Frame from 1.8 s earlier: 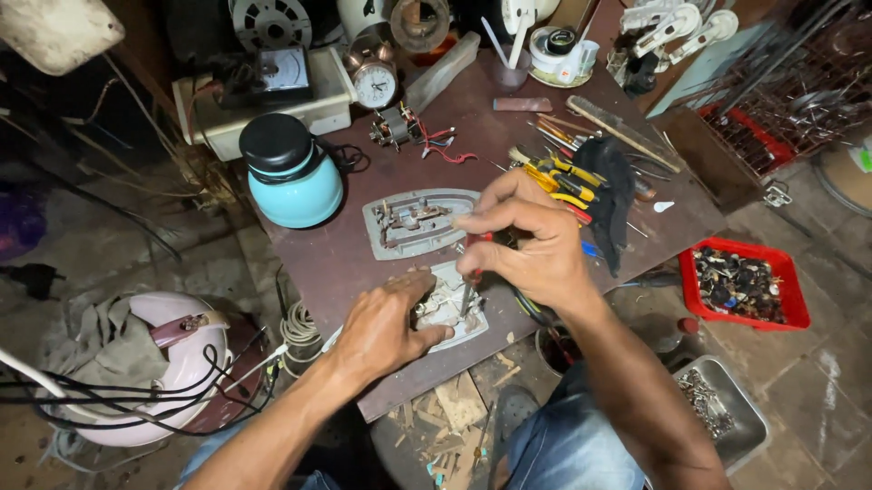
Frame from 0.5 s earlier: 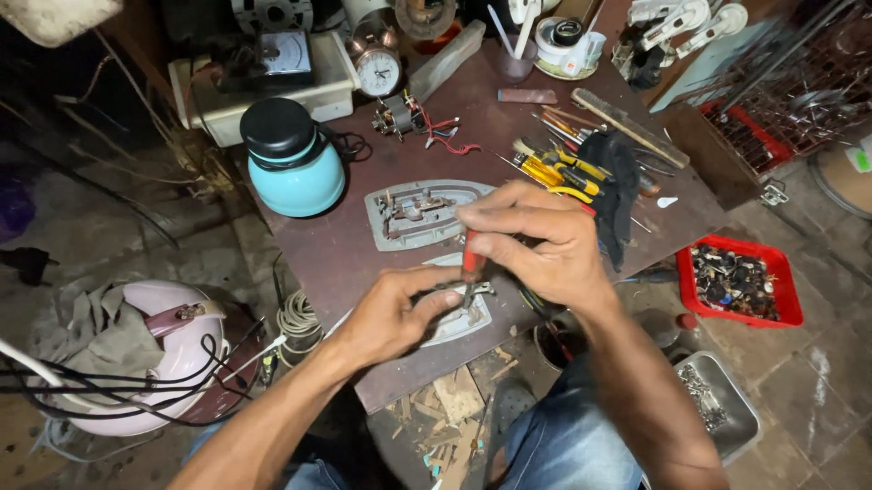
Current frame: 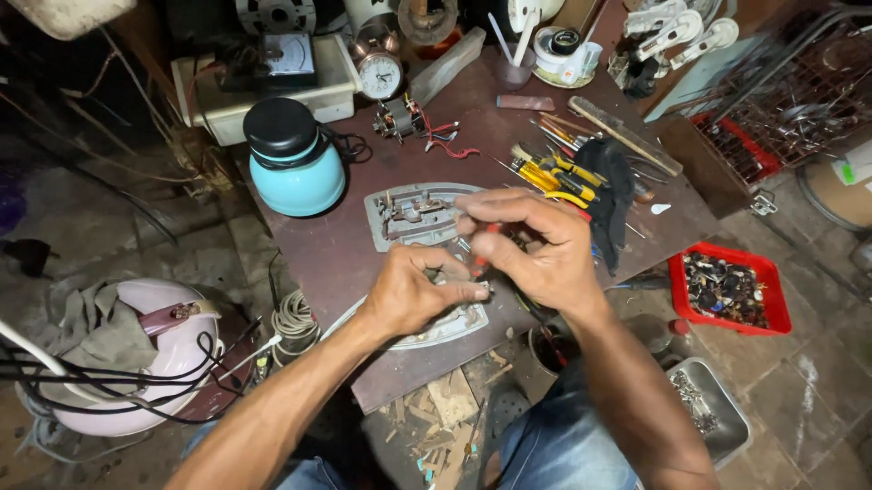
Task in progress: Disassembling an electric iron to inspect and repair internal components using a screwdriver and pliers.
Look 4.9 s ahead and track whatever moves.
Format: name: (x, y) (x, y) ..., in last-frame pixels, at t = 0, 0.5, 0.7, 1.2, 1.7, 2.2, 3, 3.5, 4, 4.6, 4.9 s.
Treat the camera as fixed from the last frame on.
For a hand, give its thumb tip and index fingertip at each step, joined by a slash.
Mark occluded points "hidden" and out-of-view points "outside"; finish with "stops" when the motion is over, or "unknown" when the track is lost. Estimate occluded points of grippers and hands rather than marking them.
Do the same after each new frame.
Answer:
red-handled screwdriver: (482, 256) (488, 249) (482, 251) (472, 244) (470, 236) (441, 236) (370, 216) (370, 215) (406, 224) (436, 227) (432, 225)
short white sleeved wire: hidden hidden hidden hidden hidden hidden hidden (485, 260) (521, 224) (531, 208) (529, 217)
left hand: (485, 295)/(472, 280) (486, 298)/(480, 275) (489, 290)/(482, 268) (478, 290)/(478, 273) (479, 292)/(466, 271) (466, 278)/(454, 258) (402, 244)/(389, 231) (402, 243)/(391, 230) (400, 255)/(402, 249) (418, 258)/(424, 253) (417, 260)/(423, 254)
right hand: (470, 240)/(470, 212) (466, 262)/(465, 212) (478, 234)/(464, 204) (461, 242)/(449, 201) (456, 246)/(453, 183) (470, 242)/(471, 188) (463, 309)/(468, 301) (482, 252)/(474, 245) (514, 201)/(511, 191) (536, 194)/(516, 176) (525, 214)/(519, 182)

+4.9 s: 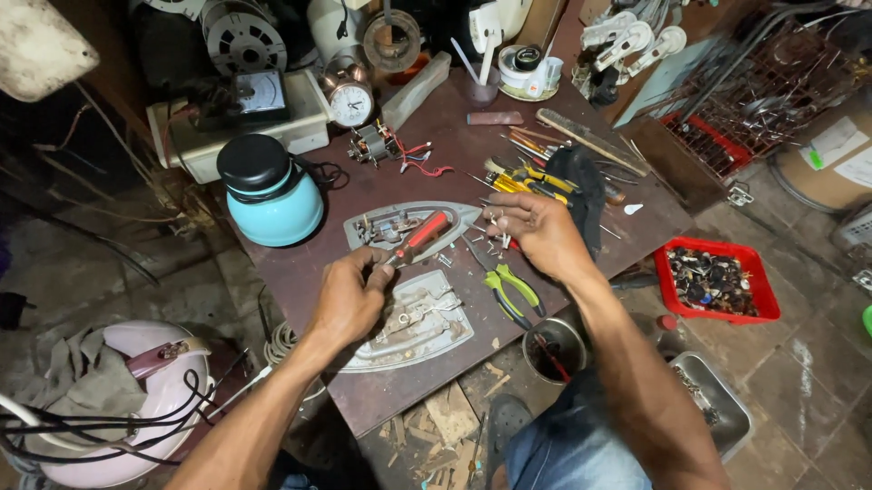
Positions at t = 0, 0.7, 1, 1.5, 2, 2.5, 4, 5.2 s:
red-handled screwdriver: (407, 245) (425, 241) (462, 208) (449, 185) stops
short white sleeved wire: (503, 229) (516, 225) (518, 219) (500, 237) (454, 304) (455, 296) (470, 259) (411, 283)
left hand: (395, 280)/(401, 273) (408, 266)/(411, 256) (439, 235)/(448, 220) (426, 244)/(436, 239) (375, 347)/(376, 319) (372, 345)/(376, 320) (385, 316)/(382, 291) (412, 295)/(409, 289)
right hand: (499, 226)/(490, 196) (514, 203)/(523, 181) (519, 199)/(529, 179) (498, 216)/(500, 194) (449, 316)/(445, 304) (470, 320)/(457, 329) (489, 266)/(479, 273) (416, 291)/(409, 282)

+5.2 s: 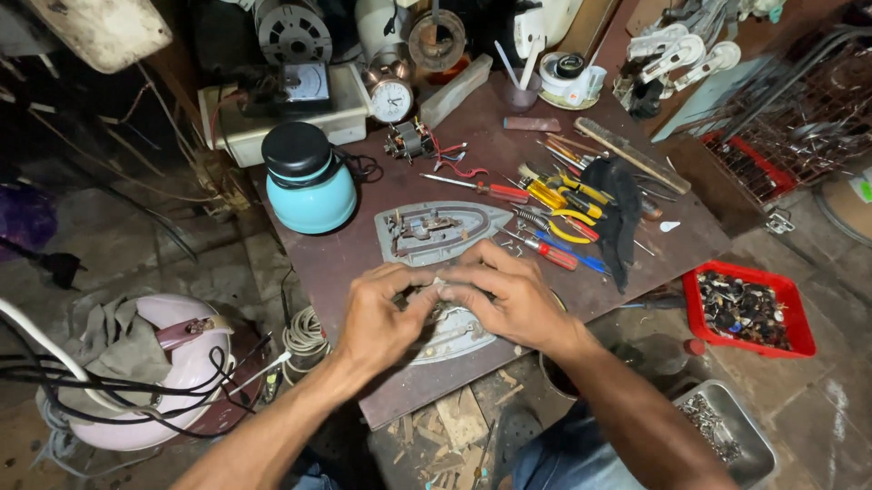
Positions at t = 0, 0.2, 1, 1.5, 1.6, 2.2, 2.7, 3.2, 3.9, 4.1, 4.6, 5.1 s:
black analog multimeter: (289, 88) (289, 88) (289, 88) (289, 88) (289, 88) (289, 88) (289, 88) (290, 83) (222, 30) (173, 28) (198, 32) outside
white plastic parts box with lid: (286, 121) (286, 121) (286, 121) (286, 121) (286, 121) (286, 121) (286, 121) (286, 121) (286, 121) (287, 101) (278, 95) (286, 102)
left hand: (441, 293)/(438, 286) (446, 296)/(444, 296) (424, 259)/(425, 267) (431, 260)/(431, 263) (429, 261)/(428, 264) (274, 228)/(290, 184) (226, 209)/(218, 178) (262, 107)/(262, 42) (194, 82)/outside (116, 68)/outside (113, 121)/(78, 72) outside
right hand: (447, 288)/(440, 279) (453, 280)/(446, 281) (450, 289)/(445, 282) (446, 289)/(449, 288) (445, 288)/(447, 286) (474, 248)/(472, 245) (476, 245)/(478, 243) (480, 229)/(481, 232) (346, 117)/(344, 88) (331, 117)/(330, 96) (309, 62)/(314, 50) (295, 72)/(284, 80)

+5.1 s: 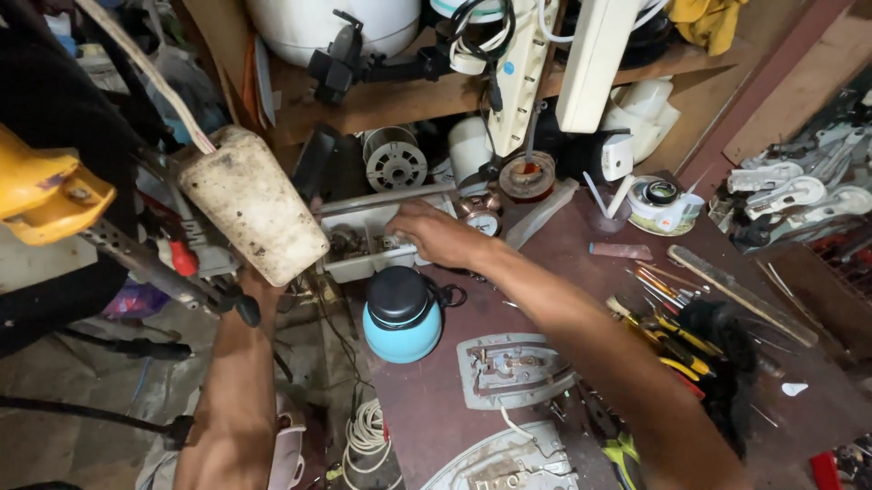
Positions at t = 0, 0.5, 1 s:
black analog multimeter: (316, 163) (322, 175) (307, 184)
left hand: (166, 238)/(155, 203) (269, 203)/(273, 195) (266, 225)/(278, 211)
right hand: (403, 231)/(391, 235) (434, 256)/(427, 249) (514, 440)/(539, 444)

